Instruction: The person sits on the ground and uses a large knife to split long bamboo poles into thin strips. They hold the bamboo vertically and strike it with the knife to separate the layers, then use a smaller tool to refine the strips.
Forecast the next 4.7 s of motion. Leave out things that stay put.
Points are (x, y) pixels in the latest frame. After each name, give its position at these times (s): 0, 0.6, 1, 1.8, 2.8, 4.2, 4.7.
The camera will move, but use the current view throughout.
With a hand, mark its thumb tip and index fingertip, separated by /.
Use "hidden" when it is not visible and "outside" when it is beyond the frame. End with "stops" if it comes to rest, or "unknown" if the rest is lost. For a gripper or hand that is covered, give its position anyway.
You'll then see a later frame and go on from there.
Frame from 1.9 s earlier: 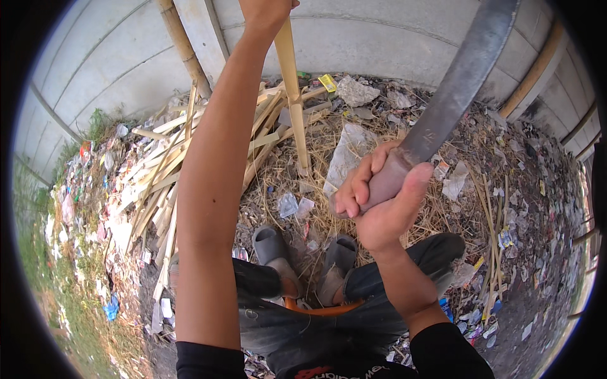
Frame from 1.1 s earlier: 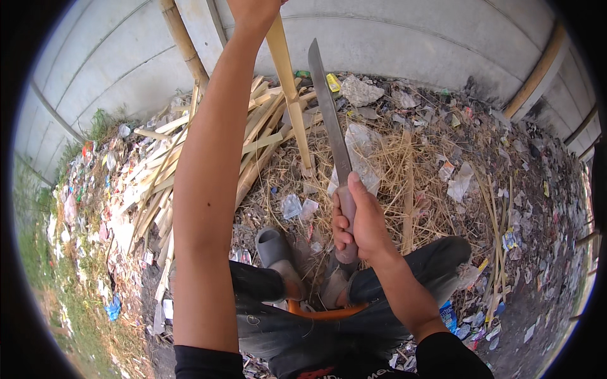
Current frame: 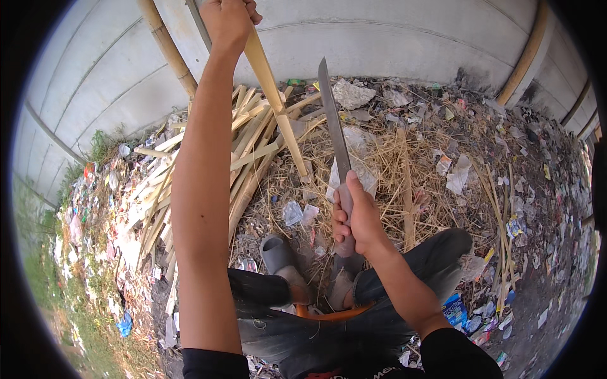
large machete: (339, 150) (377, 116) (322, 186) (300, 168) (297, 192) (315, 154) (330, 137)
long bamboo strip: (272, 97) (264, 101) (266, 97) (265, 98) (244, 107) (269, 100) (255, 103)
left hand: outside/(240, 1) outside/(220, 10) outside/(226, 7) outside/(229, 7) (162, 13)/(191, 33) outside/(227, 4) outside/(199, 9)
right hand: (356, 169)/(338, 199) (396, 140)/(364, 172) (332, 192)/(326, 219) (308, 191)/(305, 209) (292, 198)/(294, 216) (310, 189)/(307, 202) (324, 180)/(315, 191)

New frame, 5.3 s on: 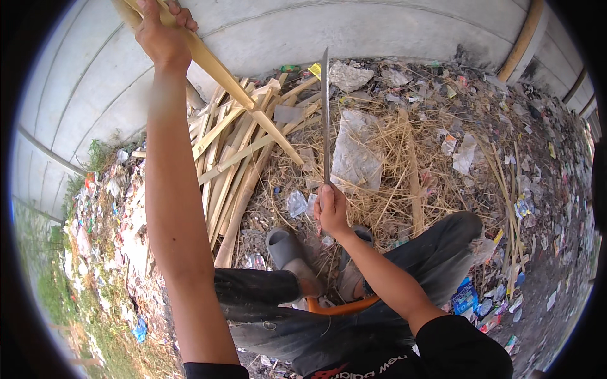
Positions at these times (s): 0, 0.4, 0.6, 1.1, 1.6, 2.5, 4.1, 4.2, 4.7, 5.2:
large machete: (326, 147) (321, 193) (331, 188) (320, 179) (309, 145) (323, 135) (315, 156) (315, 147) (311, 168) (319, 189)
long bamboo strip: (243, 98) (239, 98) (242, 97) (252, 90) (258, 89) (241, 102) (237, 106) stops
left hand: (141, 2)/(168, 8) (140, 3)/(169, 12) outside/(178, 7) outside outside outside/(167, 5) (144, 14)/(154, 22) (141, 16)/(153, 22) (140, 20)/(149, 33) (146, 10)/(159, 24)
right hand: (325, 183)/(319, 201) (328, 207)/(328, 225) (334, 202)/(333, 221) (330, 197)/(327, 220) (316, 191)/(311, 209) (332, 162)/(324, 183) (323, 178)/(322, 203) (324, 172)/(321, 198) (317, 188)/(315, 211) (324, 199)/(323, 218)

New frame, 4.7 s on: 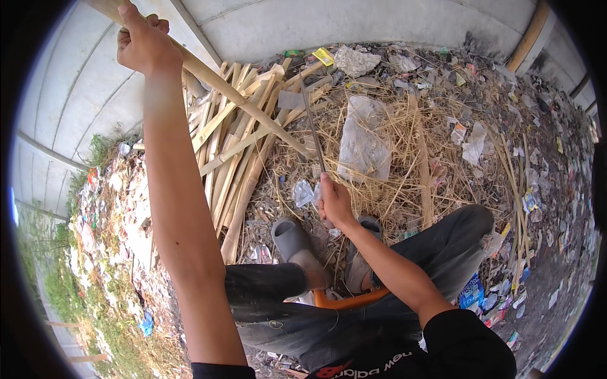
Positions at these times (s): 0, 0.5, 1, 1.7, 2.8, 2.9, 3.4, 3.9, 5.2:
large machete: (320, 156) (327, 178) (330, 187) (334, 168) (327, 180) (324, 179) (330, 189) (333, 189) (485, 80)
long bamboo strip: (239, 99) (239, 96) (242, 87) (251, 71) (259, 69) (262, 67) (248, 76) (237, 79) (265, 61)
left hand: (129, 8)/(140, 21) outside/(150, 11) outside/(156, 8) outside outside outside (118, 13)/(171, 1) (110, 24)/(159, 15) outside
right hand: (325, 178)/(324, 201) (333, 189)/(332, 209) (334, 196)/(332, 215) (339, 183)/(336, 208) (326, 187)/(325, 206) (326, 187)/(324, 209) (328, 196)/(326, 214) (334, 193)/(332, 216) (514, 115)/(445, 147)

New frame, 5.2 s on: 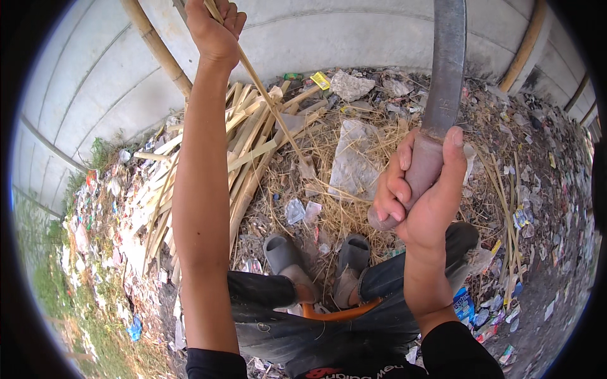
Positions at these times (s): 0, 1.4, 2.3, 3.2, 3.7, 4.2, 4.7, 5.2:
large machete: (443, 99) (353, 104) (312, 171) (316, 202) (307, 184) (324, 193) (325, 176) (329, 150)
long bamboo strip: (261, 87) (275, 80) (273, 88) (255, 92) (240, 103) (233, 103) (251, 100) (246, 103)
left hand: outside/(214, 16) outside/(238, 10) outside/(228, 20) (160, 6)/(197, 34) (139, 32)/(176, 52) (132, 33)/(166, 48) (175, 1)/(192, 31) (164, 3)/(181, 35)
right hand: (472, 127)/(408, 161) (354, 160)/(336, 191) (316, 183)/(318, 208) (317, 205)/(314, 221) (310, 195)/(311, 216) (325, 199)/(328, 219) (325, 193)/(321, 210) (332, 174)/(326, 194)

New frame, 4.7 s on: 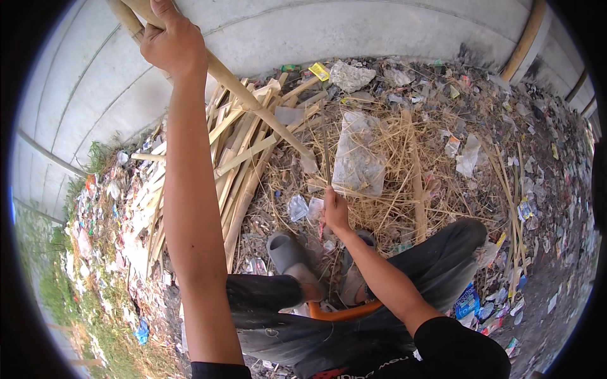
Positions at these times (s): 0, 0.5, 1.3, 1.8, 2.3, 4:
large machete: (328, 172) (332, 146) (323, 199) (321, 201) (321, 201) (483, 243)
long bamboo strip: (247, 98) (242, 101) (259, 97) (256, 98) (252, 100) (188, 180)
left hand: outside/(178, 26) (146, 0)/(166, 32) outside/(200, 2) outside/(184, 4) outside/(187, 11) (136, 182)/(141, 174)
right hand: (328, 189)/(325, 207) (335, 171)/(330, 192) (326, 208)/(324, 224) (326, 207)/(324, 223) (325, 208)/(327, 225) (479, 259)/(478, 270)

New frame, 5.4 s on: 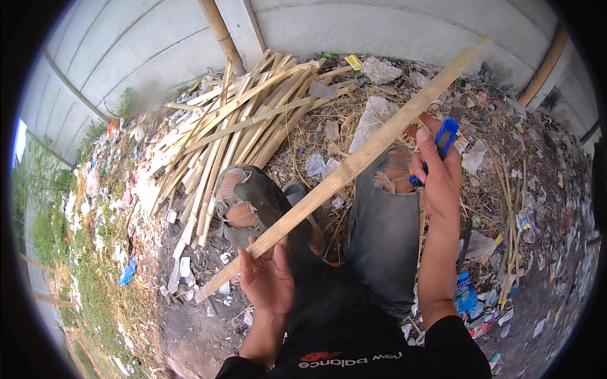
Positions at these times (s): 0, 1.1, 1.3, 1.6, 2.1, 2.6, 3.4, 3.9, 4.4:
long bamboo strip: (346, 172) (300, 106) (299, 119) (297, 123) (308, 146) (332, 149) (305, 127) (299, 139) (309, 146)
blue utility knife: (439, 147) (326, 101) (311, 138) (306, 145) (334, 101) (410, 55) (329, 124) (312, 134) (326, 125)
left hand: (236, 253)/(253, 239) (301, 135)/(309, 141) (303, 142)/(300, 158) (301, 152)/(296, 168) (308, 168)/(311, 174) (312, 189)/(316, 194) (301, 149)/(307, 160) (299, 168)/(303, 174) (300, 179)/(306, 183)
right hand: (422, 131)/(418, 117) (319, 106)/(330, 112) (306, 137)/(322, 143) (303, 148)/(322, 152) (326, 104)/(347, 114) (399, 50)/(411, 70) (324, 124)/(343, 136) (313, 125)/(336, 136) (323, 127)/(347, 139)

